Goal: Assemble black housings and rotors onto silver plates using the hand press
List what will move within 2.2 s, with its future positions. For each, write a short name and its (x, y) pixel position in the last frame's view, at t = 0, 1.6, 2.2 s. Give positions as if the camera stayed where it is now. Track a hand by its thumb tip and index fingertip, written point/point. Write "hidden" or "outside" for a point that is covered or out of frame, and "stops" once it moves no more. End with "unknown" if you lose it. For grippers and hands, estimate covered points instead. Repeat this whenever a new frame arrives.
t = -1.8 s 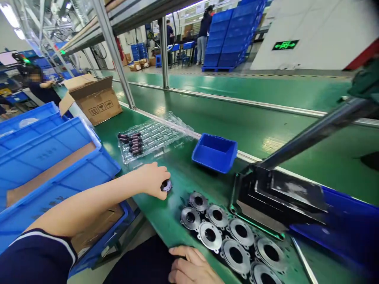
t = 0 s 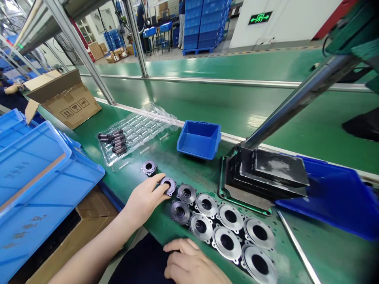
black cylindrical housing with shiny flange: (149, 168) (145, 192) (138, 193)
left hand: (168, 194)/(168, 187) (147, 203)/(142, 198) (141, 200)/(138, 193)

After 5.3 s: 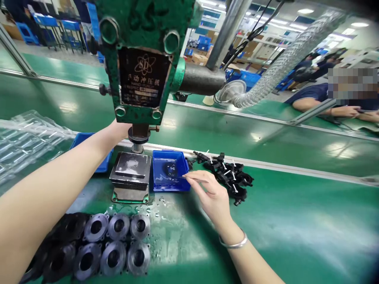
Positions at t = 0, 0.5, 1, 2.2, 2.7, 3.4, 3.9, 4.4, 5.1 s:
metal tweezers: (189, 178) (192, 178) hidden (15, 252) outside (171, 191) (175, 189) (152, 238) (71, 238)
left hand: (153, 113)/(153, 107) (103, 144)/(102, 126) outside/(26, 232) outside/(28, 250) (34, 283)/(28, 249) (35, 262)/(29, 234) (42, 251)/(37, 230) outside/(31, 240) outside/(59, 245)
right hand: (189, 180)/(185, 179) (195, 176)/(191, 174) unknown

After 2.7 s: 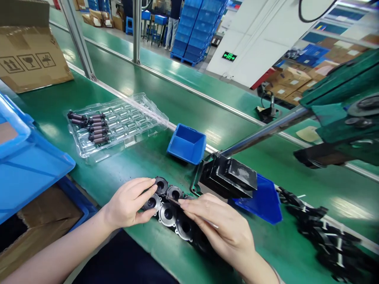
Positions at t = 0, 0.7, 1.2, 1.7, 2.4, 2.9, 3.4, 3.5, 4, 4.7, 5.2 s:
metal tweezers: (191, 211) (283, 209) (275, 207) (316, 246) (214, 201) (220, 214) (306, 217) (325, 218) (277, 208) (236, 219) (239, 216)
left hand: (155, 210)/(161, 187) (143, 195)/(155, 176) (144, 190)/(154, 176) (160, 213)/(165, 182) (168, 225)/(176, 196) (169, 221)/(178, 196) (166, 214)/(175, 195) (164, 212)/(174, 194) (157, 204)/(169, 190) (192, 233)/(202, 207) (186, 231)/(195, 212)
right hand: (191, 212)/(180, 208) (287, 209)/(277, 204) (275, 207)/(266, 204) (295, 241)/(298, 240) (214, 202)/(210, 201) (216, 215)/(208, 211) unknown

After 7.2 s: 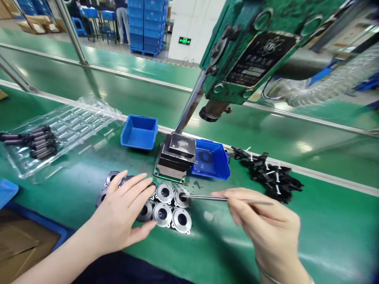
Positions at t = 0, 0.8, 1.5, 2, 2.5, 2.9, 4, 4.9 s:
metal tweezers: (225, 199) (199, 193) (197, 205) (230, 162) (232, 161) (233, 162) (219, 203) (228, 215)
left hand: (152, 215)/(156, 191) (157, 222)/(165, 202) (160, 217)/(169, 202) (162, 195)/(165, 188) (162, 195)/(165, 188) (161, 197)/(165, 188) (180, 225)/(184, 201) (178, 222)/(183, 206)
right hand: (228, 197)/(226, 197) (198, 193)/(192, 193) (201, 206)/(195, 204) (228, 162)/(223, 160) (233, 161)/(227, 169) (236, 160)/(233, 173) (219, 201)/(217, 204) (226, 218)/(218, 215)

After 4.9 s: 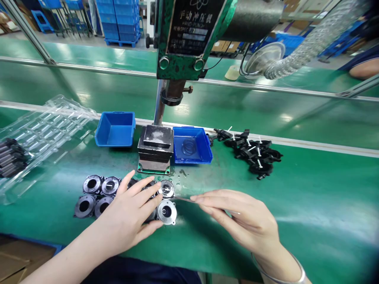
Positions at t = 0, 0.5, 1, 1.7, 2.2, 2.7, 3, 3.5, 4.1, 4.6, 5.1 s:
metal tweezers: (204, 203) (214, 151) (203, 155) (223, 156) (199, 162) (205, 157) (215, 161) (117, 216) (124, 238) (117, 247) (108, 234)
left hand: (161, 217)/(165, 200) (164, 209)/(164, 199) (167, 194)/(171, 184) (145, 198)/(147, 179) (76, 213)/(76, 194) (86, 216)/(82, 193) (90, 215)/(83, 193) (92, 225)/(78, 200) (92, 226)/(83, 205) (93, 225)/(85, 204) (90, 226)/(80, 203)
right hand: (203, 206)/(194, 205) (213, 152)/(209, 150) (201, 155)/(198, 155) (226, 157)/(222, 154) (198, 164)/(195, 160) (208, 157)/(204, 158) (220, 160)/(220, 158) (122, 215)/(111, 217) (132, 238)/(115, 240) (124, 249)/(107, 249) unknown

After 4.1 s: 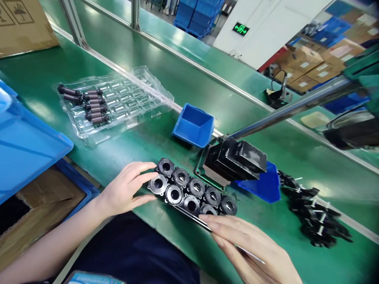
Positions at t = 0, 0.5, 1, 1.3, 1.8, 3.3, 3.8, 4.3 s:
metal tweezers: (213, 231) (207, 236) (197, 219) (192, 209) (193, 196) (285, 187) (312, 198) (259, 230)
left hand: (152, 196)/(158, 176) (154, 196)/(159, 176) (153, 195)/(156, 173) (150, 192)/(156, 188) (148, 188)/(153, 188) unknown
right hand: (217, 234)/(207, 229) (213, 241)/(200, 233) unknown

